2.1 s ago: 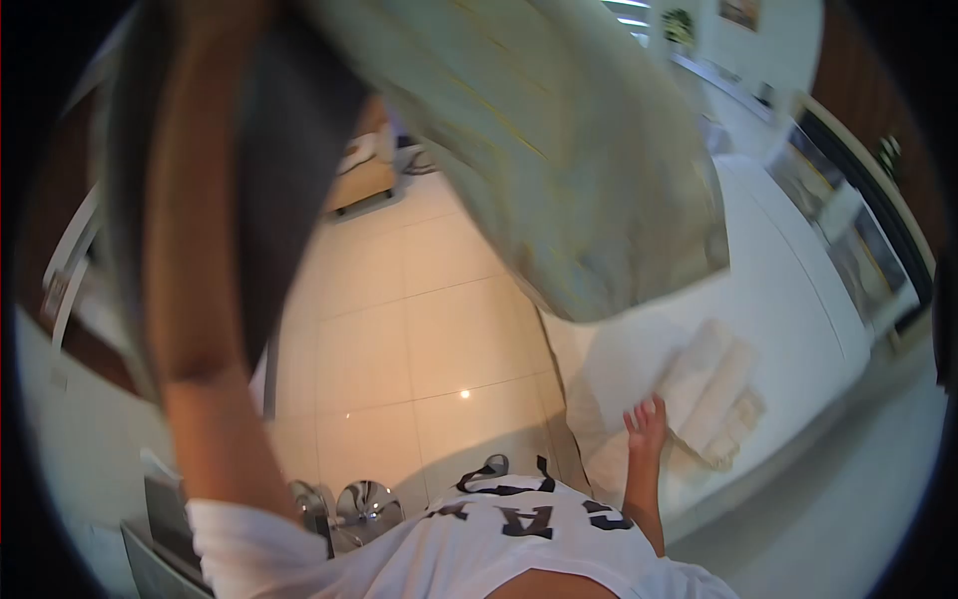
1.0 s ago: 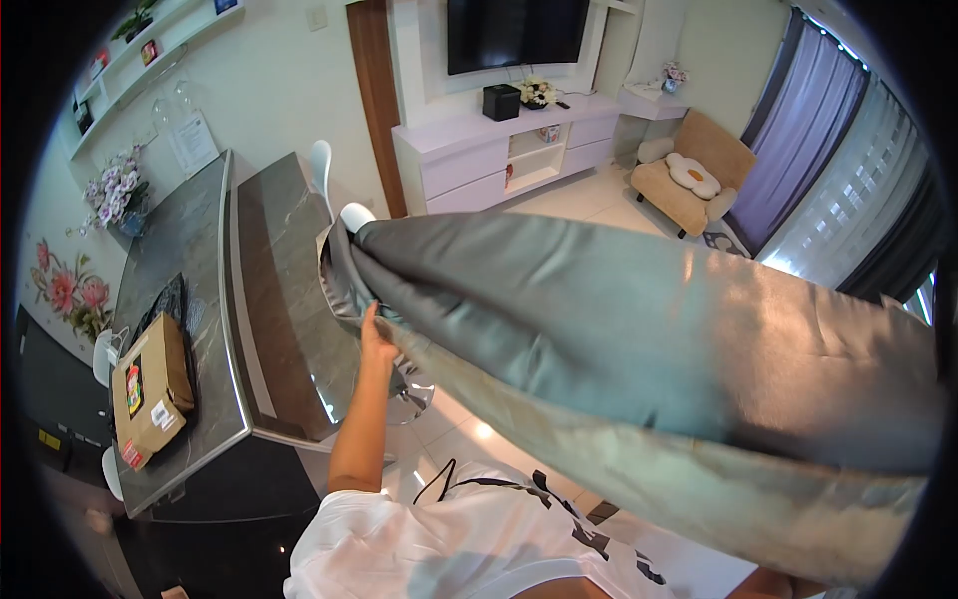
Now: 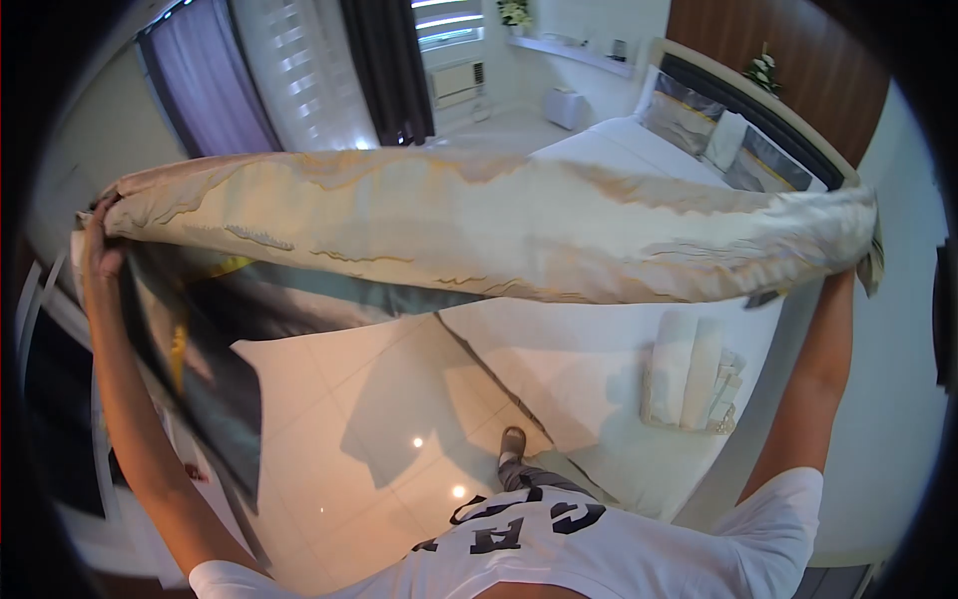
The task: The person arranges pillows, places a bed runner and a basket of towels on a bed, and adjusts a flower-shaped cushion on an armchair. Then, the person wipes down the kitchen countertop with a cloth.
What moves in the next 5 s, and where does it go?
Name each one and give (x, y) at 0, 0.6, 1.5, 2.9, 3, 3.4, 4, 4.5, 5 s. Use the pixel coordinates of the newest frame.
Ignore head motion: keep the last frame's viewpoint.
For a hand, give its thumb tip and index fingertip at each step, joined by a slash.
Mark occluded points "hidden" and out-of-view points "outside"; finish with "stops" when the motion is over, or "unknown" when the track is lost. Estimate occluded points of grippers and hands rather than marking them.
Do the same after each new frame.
grey and beige satin bed runner with gold stripe: (472, 232) (603, 272) (676, 229) (588, 205) (580, 198) (579, 190) (602, 226) (625, 249) (682, 282)
left hand: (111, 192)/(119, 184) (350, 106)/(353, 108) (587, 97)/(589, 93) (494, 137)/(492, 141) (492, 117)/(492, 120) (507, 101)/(501, 98) (481, 170)/(476, 173) (542, 195)/(547, 187) (663, 323)/(678, 308)

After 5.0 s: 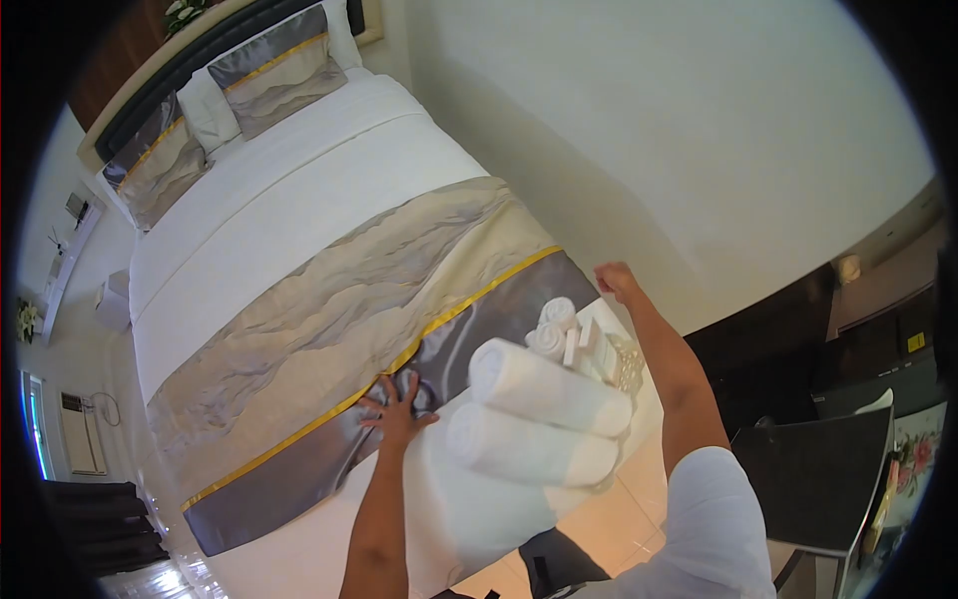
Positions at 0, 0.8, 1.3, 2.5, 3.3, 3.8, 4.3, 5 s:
grey and beige satin bed runner with gold stripe: (367, 337) (370, 319) (399, 307) (342, 359) (371, 340) (350, 399) stops
basket of rolled white towels and toiletries: (548, 404) (548, 404) (548, 404) (548, 404) (548, 404) (548, 404) (538, 419) (281, 339)
left hand: (437, 418)/(414, 376) (404, 386)/(399, 343) (453, 395)/(460, 364) (484, 429)/(480, 402) (435, 470)/(417, 450) (496, 494)/(460, 463) (561, 496)/(516, 475) (255, 418)/(235, 377)
right hand: (592, 265)/(594, 274) (586, 84)/(587, 62) (638, 142)/(640, 122) (597, 275)/(600, 272) (606, 262)/(607, 262) (633, 300)/(632, 292) (636, 375)/(617, 354) (365, 346)/(352, 316)

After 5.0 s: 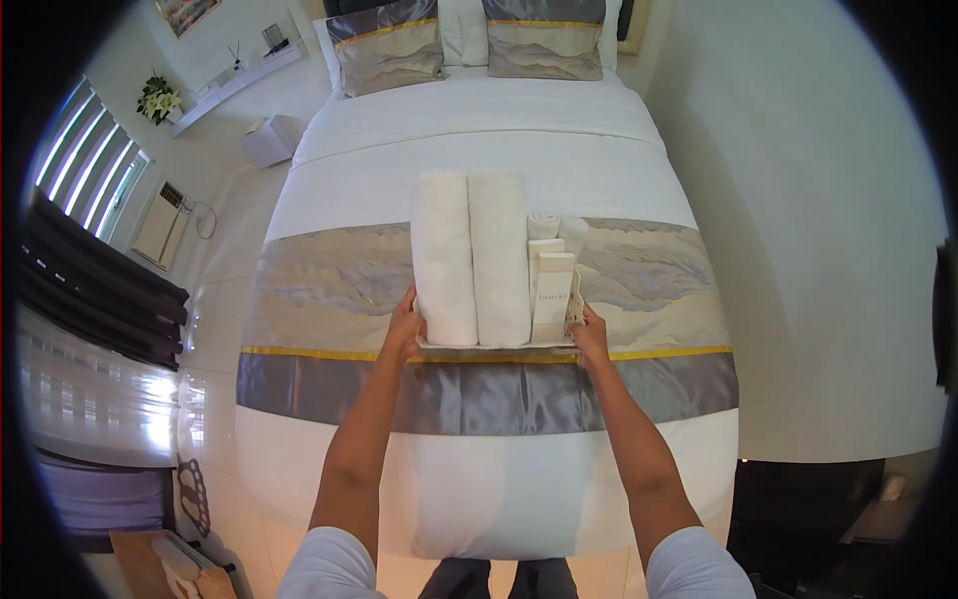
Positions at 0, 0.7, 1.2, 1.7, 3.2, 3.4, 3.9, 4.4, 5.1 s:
grey and beige satin bed runner with gold stripe: (486, 367) (486, 367) (486, 367) (555, 320) (400, 316) (385, 304) (348, 308) (387, 314) (444, 332)
basket of rolled white towels and toiletries: (494, 273) (484, 259) stops
left hand: (425, 325)/(422, 277) (423, 314)/(428, 297) (470, 358)/(453, 340) (629, 434)/(635, 412) (293, 408)/(277, 394) (240, 395)/(231, 398) (223, 398)/(222, 394) (242, 406)/(238, 396) (323, 433)/(321, 411)
right hand: (572, 326)/(571, 293) (556, 299)/(556, 280) (656, 335)/(664, 331) (743, 381)/(734, 387) (386, 431)/(372, 409) (333, 413)/(312, 393) (298, 406)/(279, 390) (285, 422)/(273, 406) (430, 430)/(448, 411)

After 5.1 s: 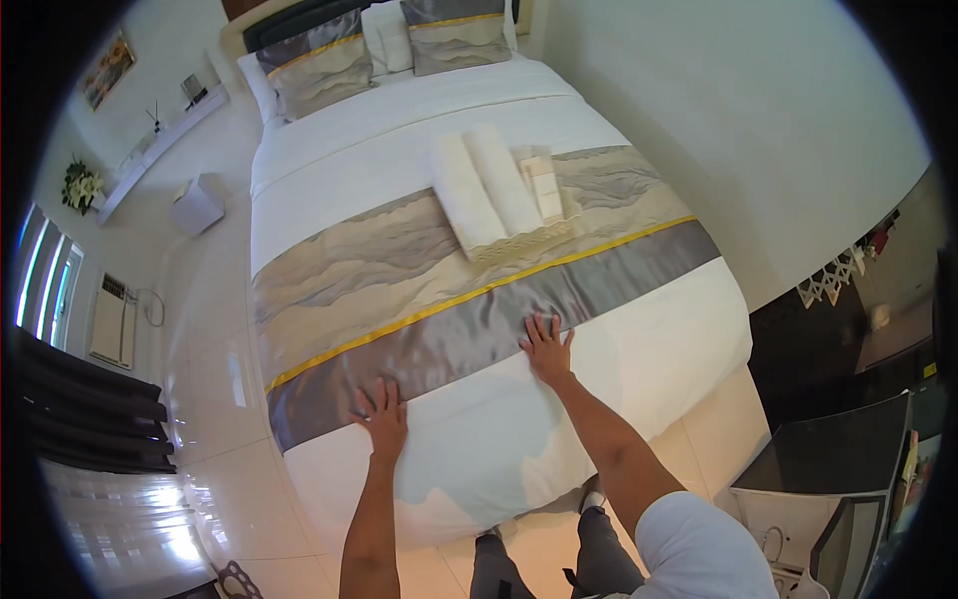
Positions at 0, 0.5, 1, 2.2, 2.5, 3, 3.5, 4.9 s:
grey and beige satin bed runner with gold stripe: (472, 282) (483, 269) (483, 269) (639, 211) (642, 211) (375, 199) stops
left hand: (415, 399)/(403, 377) (639, 337)/(619, 305) (715, 289)/(704, 266) (713, 281)/(708, 262) (713, 280)/(708, 262) (717, 279)/(713, 260) (745, 359)/(746, 344) (721, 407)/(727, 405)
right hand: (523, 340)/(530, 316) (702, 341)/(706, 320) (734, 284)/(737, 283) (705, 255)/(702, 259) (697, 257)/(693, 258) (714, 308)/(710, 322) (745, 315)/(745, 313) (771, 498)/(763, 500)

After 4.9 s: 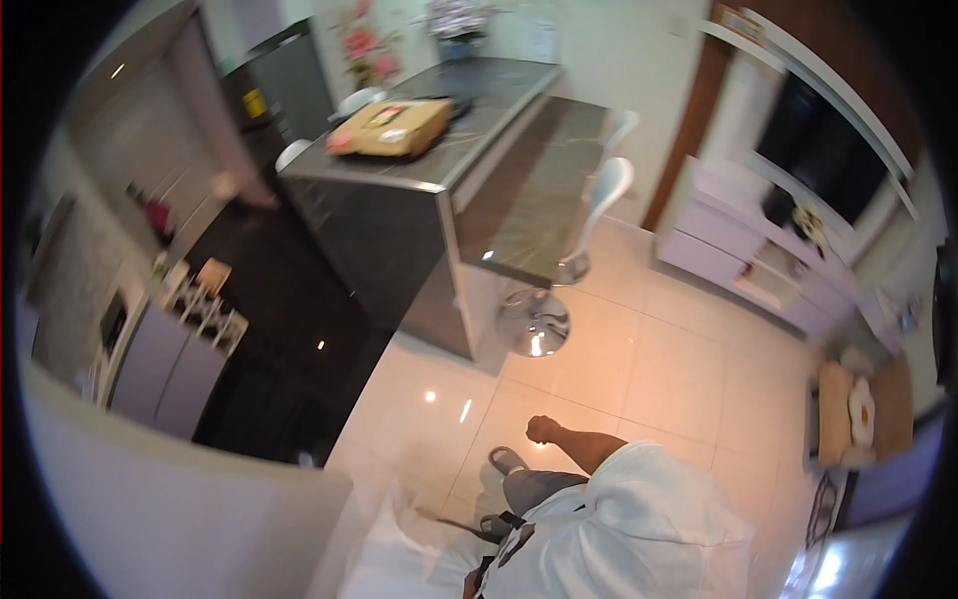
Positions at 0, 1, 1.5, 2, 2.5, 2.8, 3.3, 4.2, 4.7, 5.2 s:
left hand: (482, 561)/(469, 548) (630, 344)/(629, 341) (738, 344)/(738, 344) (804, 368)/(801, 369) (856, 373)/(855, 374) (876, 384)/(874, 384) (874, 386)/(871, 381) (879, 380)/(878, 378) stops
right hand: (527, 429)/(532, 435) (710, 411)/(711, 409) (716, 461)/(712, 462) (800, 468)/(798, 468) (839, 448)/(837, 451) (858, 449)/(857, 457) (869, 433)/(869, 437) (880, 434)/(879, 438) (881, 439)/(878, 442) (889, 427)/(892, 434)

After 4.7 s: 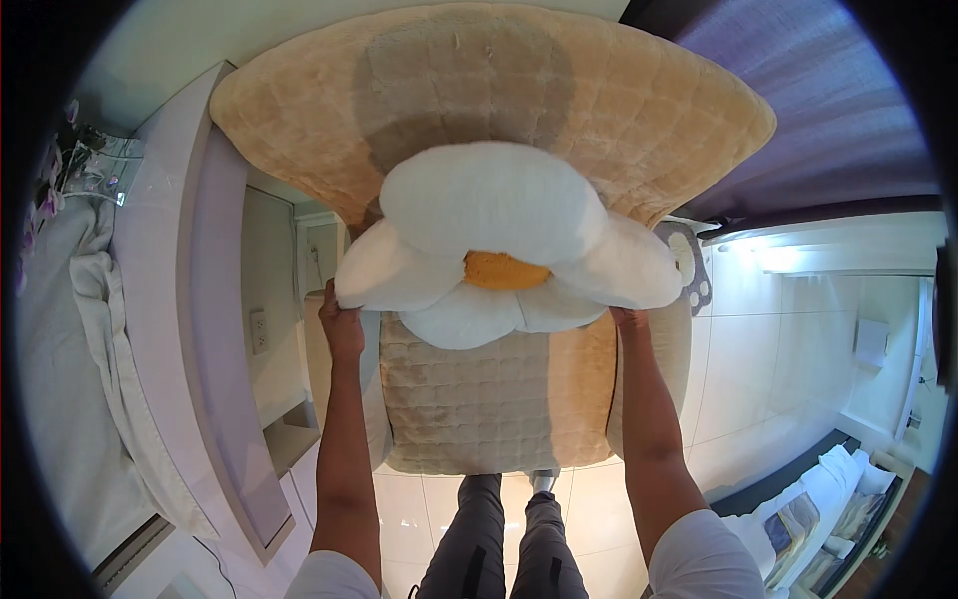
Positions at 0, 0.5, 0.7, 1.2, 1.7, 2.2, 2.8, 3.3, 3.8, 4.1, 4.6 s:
white flower-shaped cushion: (504, 258) (502, 237) (505, 234) (498, 217) (491, 210) (504, 218) (501, 219) (505, 224) (497, 218) (492, 219) (503, 219)
left hand: (365, 296)/(355, 272) (366, 275)/(361, 256) (364, 264)/(359, 249) (358, 234)/(353, 221) (425, 262)/(420, 261) (445, 281)/(437, 278) (442, 283)/(432, 281) (436, 294)/(419, 285) (478, 293)/(509, 257) (490, 306)/(510, 263) (467, 438)/(472, 404)
right hand: (628, 268)/(625, 249) (605, 222)/(632, 175) (621, 231)/(642, 201) (626, 220)/(638, 206) (586, 223)/(623, 165) (597, 188)/(582, 160) (538, 196)/(545, 139) (544, 190)/(537, 161) (541, 198)/(538, 165) (548, 226)/(588, 173) (650, 412)/(692, 388)

